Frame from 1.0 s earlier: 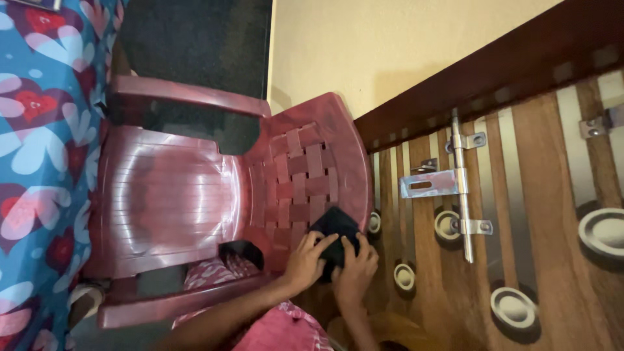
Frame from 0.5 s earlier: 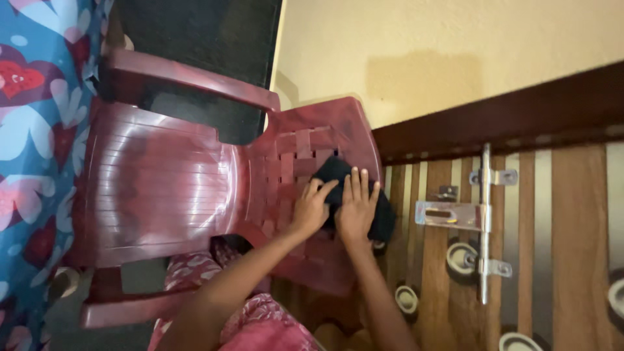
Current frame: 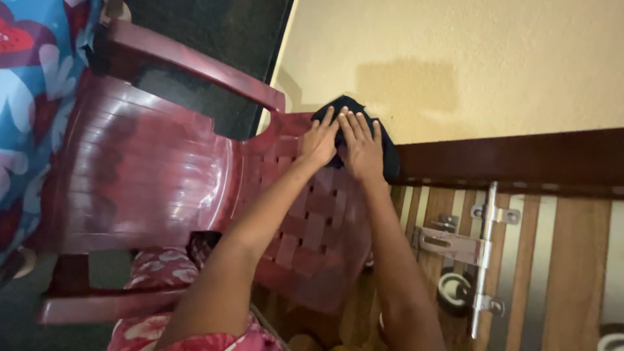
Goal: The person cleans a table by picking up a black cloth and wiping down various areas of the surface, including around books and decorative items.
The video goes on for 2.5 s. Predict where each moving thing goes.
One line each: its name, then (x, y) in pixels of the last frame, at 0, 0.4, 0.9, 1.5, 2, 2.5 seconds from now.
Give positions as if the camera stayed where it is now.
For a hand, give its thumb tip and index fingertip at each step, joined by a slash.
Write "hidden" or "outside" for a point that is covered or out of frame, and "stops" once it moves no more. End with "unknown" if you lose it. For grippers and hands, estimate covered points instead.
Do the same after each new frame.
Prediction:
black cloth: (355, 136) (351, 191) (335, 268) (341, 230) (344, 161) (342, 158)
left hand: (329, 148)/(342, 111) (320, 205)/(327, 175) (302, 273)/(312, 247) (309, 236)/(316, 207) (317, 172)/(323, 142) (317, 169)/(321, 137)
right hand: (346, 150)/(343, 118) (337, 213)/(332, 179) (325, 281)/(316, 252) (327, 243)/(323, 213) (336, 165)/(333, 143) (331, 165)/(330, 140)

